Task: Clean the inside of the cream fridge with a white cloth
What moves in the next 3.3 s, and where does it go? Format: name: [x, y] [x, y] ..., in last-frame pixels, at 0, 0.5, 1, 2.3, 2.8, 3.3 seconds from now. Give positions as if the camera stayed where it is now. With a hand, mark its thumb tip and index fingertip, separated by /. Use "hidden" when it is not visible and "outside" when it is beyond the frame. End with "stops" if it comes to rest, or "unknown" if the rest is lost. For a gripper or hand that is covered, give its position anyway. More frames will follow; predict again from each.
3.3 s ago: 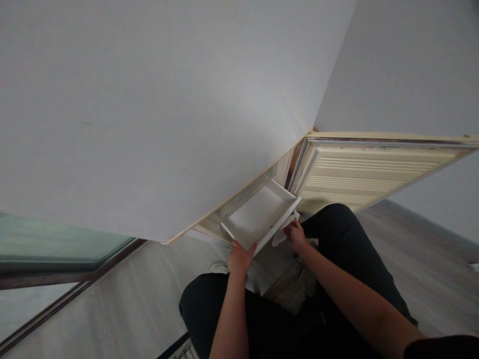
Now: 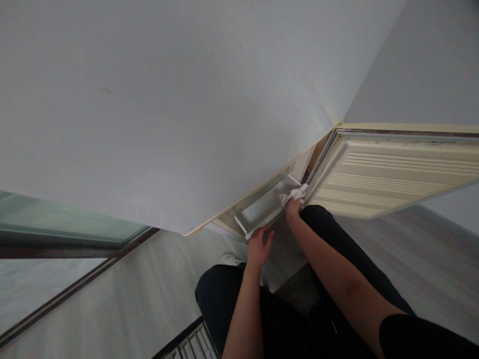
white cloth: hidden [270, 201] [257, 215] [269, 216] [285, 205] [295, 196]
white plastic fridge drawer: [268, 204] [264, 198] [260, 196] stops
left hand: [272, 233]/[272, 232] [272, 231]/[259, 220] [266, 222]/[259, 215] [272, 218]/[274, 214] [286, 208]/[285, 212] [310, 211]/[307, 206]

